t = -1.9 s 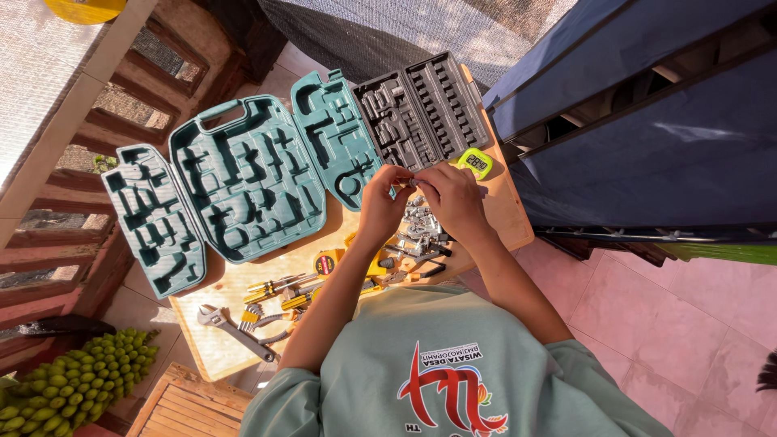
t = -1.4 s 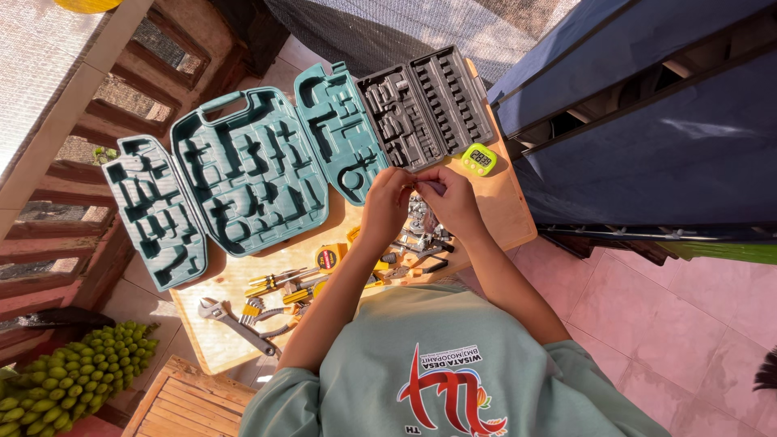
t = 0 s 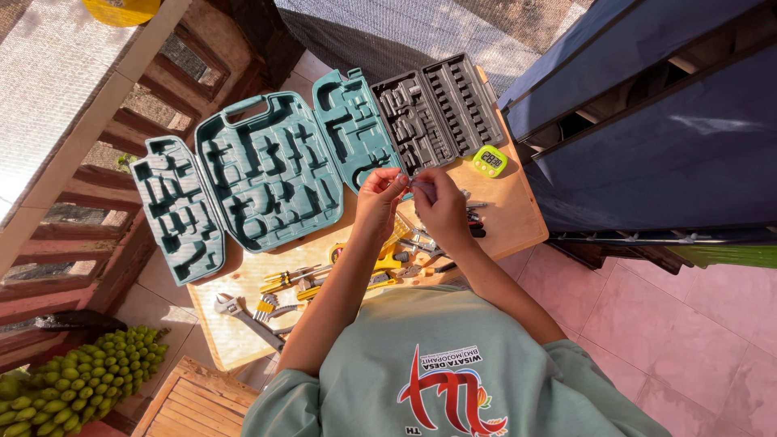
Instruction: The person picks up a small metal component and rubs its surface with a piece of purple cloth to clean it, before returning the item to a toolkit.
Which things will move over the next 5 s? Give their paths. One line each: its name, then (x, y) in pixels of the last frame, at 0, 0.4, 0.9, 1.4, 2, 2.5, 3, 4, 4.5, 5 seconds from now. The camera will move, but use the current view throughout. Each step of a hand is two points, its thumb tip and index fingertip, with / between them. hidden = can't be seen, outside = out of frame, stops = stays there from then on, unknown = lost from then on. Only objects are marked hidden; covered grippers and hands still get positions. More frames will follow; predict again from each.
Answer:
purple cloth: (424, 191) (422, 192) (415, 220) (419, 206) (423, 189) stops
silver metal socket: (404, 181) (404, 188) (406, 181) (396, 177) (413, 160) (415, 140) (413, 135) (406, 94) stops
left hand: (403, 178)/(397, 173) (400, 175)/(400, 175) (402, 181)/(406, 170) (389, 177)/(392, 173) (404, 169)/(404, 161) (411, 163)/(408, 156) (405, 158)/(409, 161) (408, 155)/(406, 151) stops
right hand: (416, 190)/(421, 180) (411, 191)/(422, 179) (418, 192)/(417, 183) (426, 202)/(423, 196) (426, 168)/(421, 155) (418, 159)/(410, 136) (416, 150)/(409, 134) (412, 121)/(408, 109) (411, 123)/(406, 113) (413, 124)/(411, 115)

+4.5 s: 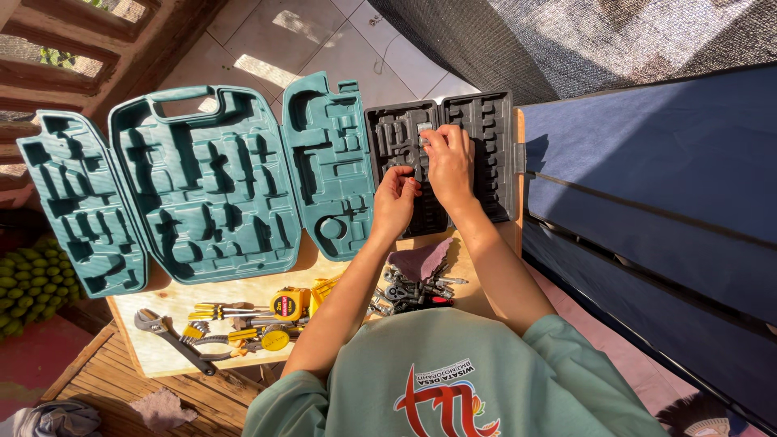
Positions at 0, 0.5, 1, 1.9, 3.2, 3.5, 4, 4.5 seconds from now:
purple cloth: (420, 260) (420, 260) (413, 286) (416, 305) (448, 303) (449, 298) (481, 293) (477, 290)
silver metal socket: (425, 141) (426, 147) (419, 163) stops
left hand: (414, 178)/(413, 170) (411, 180)/(411, 173) (394, 201)/(398, 193) (403, 298)/(404, 292) (430, 274)/(443, 272) (408, 262)/(417, 255) (378, 247)/(375, 234) (378, 241)/(379, 232)
right hand: (427, 147)/(424, 135) (429, 159)/(429, 149) (405, 274)/(413, 263) (451, 284)/(439, 265) (484, 300)/(476, 291) (461, 288)/(455, 269) (484, 281)/(486, 264) (477, 279)/(476, 263)

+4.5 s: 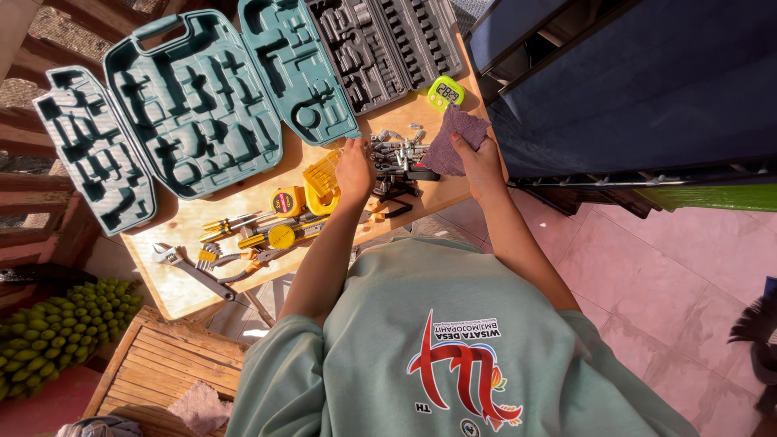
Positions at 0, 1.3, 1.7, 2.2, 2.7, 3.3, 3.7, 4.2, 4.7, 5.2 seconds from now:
purple cloth: (454, 140) (445, 136) (444, 138) (450, 140) (472, 150) (455, 149) (464, 148) (453, 145) (439, 139) (444, 140)
silver metal socket: hidden (415, 136) (384, 144) hidden hidden (402, 128) (403, 134) (398, 145) (394, 138) (397, 137)
left hand: (365, 152)/(364, 145) (409, 139)/(414, 128) (388, 148)/(385, 143) (376, 150)/(381, 140) (390, 139)/(391, 131) (403, 129)/(404, 121) (397, 133)/(401, 123) (392, 144)/(401, 132) (385, 135)/(393, 126) (388, 132)/(400, 121)
right hand: (453, 135)/(451, 128) (447, 133)/(441, 130) (446, 133)/(442, 128) (452, 136)/(449, 131) (476, 144)/(473, 140) (458, 144)/(455, 139) (468, 144)/(464, 136) (457, 140)/(453, 136) (440, 133)/(437, 128) (445, 134)/(444, 126)

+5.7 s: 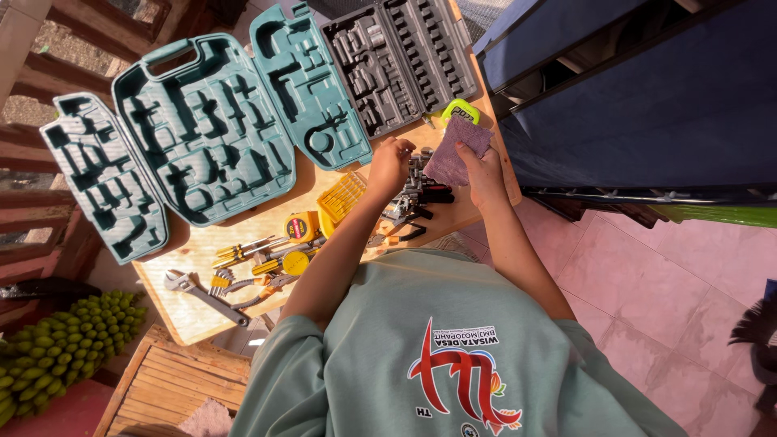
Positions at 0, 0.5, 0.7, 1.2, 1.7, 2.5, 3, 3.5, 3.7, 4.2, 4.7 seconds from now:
purple cloth: (456, 151) (457, 154) (449, 152) (436, 155) (438, 148) (448, 143) (427, 161) (439, 158) (434, 159) (416, 156) (417, 158)
silver metal socket: (407, 151) hidden hidden hidden (414, 146) (413, 136) (416, 130) (427, 132) (422, 129) (415, 131) (413, 135)
left hand: (406, 154)/(411, 149) (395, 154)/(408, 143) (384, 155)/(388, 151) (381, 183)/(380, 180) (421, 156)/(418, 143) (413, 138)/(406, 116) (413, 139)/(408, 124) (422, 141)/(423, 126) (424, 140)/(421, 122) (411, 140)/(412, 128) (413, 145)/(410, 134)
right hand: (459, 144)/(458, 137) (460, 149)/(457, 143) (452, 147)/(450, 142) (439, 150)/(434, 147) (439, 158)/(433, 136) (445, 140)/(442, 123) (432, 134)/(426, 130) (441, 132)/(435, 127) (439, 134)/(433, 126) (424, 139)/(419, 129) (428, 133)/(424, 131)

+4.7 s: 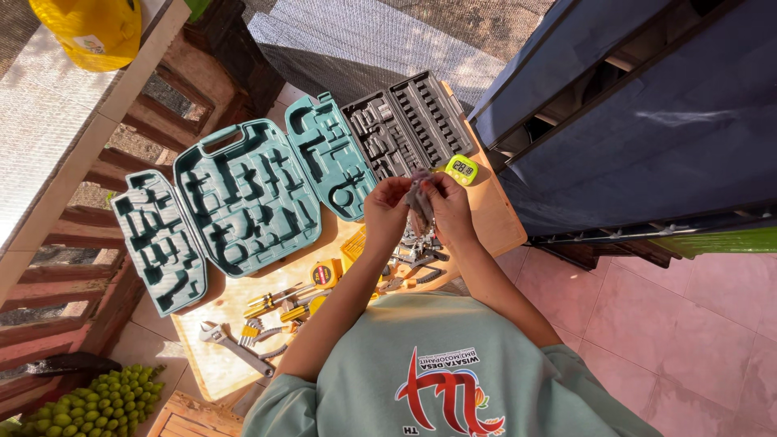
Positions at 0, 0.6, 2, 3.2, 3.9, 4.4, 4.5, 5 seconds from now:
left hand: (414, 191)/(412, 183) (412, 194)/(407, 183) (414, 186)/(412, 173) (413, 187)/(413, 172) (412, 187)/(409, 171) (410, 186)/(409, 173) (400, 181)/(403, 171) (395, 177)/(396, 169)

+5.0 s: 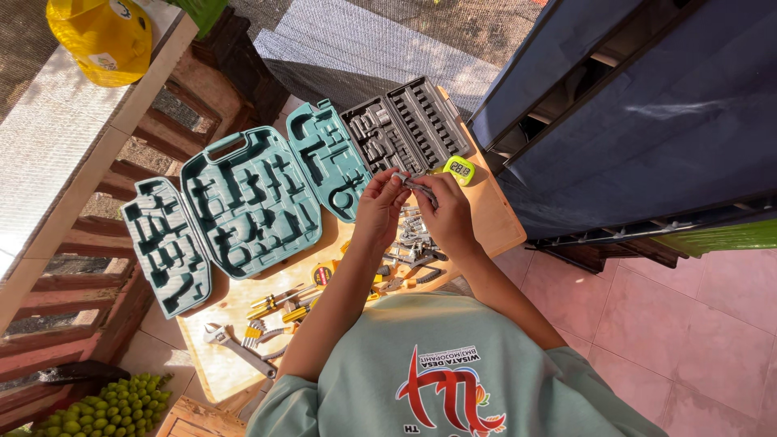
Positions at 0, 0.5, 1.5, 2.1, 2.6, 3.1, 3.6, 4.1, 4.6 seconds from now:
purple cloth: (422, 192) (423, 196) (414, 217) (416, 215) (417, 210) (425, 204) stops
silver metal socket: (401, 176) (404, 183) (409, 183) (408, 181) (407, 180) (412, 179) stops
left hand: (394, 178)/(395, 171) (401, 182)/(400, 174) (405, 183)/(408, 177) (402, 183)/(406, 176) (406, 182)/(407, 172) (410, 188)/(410, 176) (413, 187)/(409, 171) (418, 187)/(415, 175) (417, 189)/(415, 178)

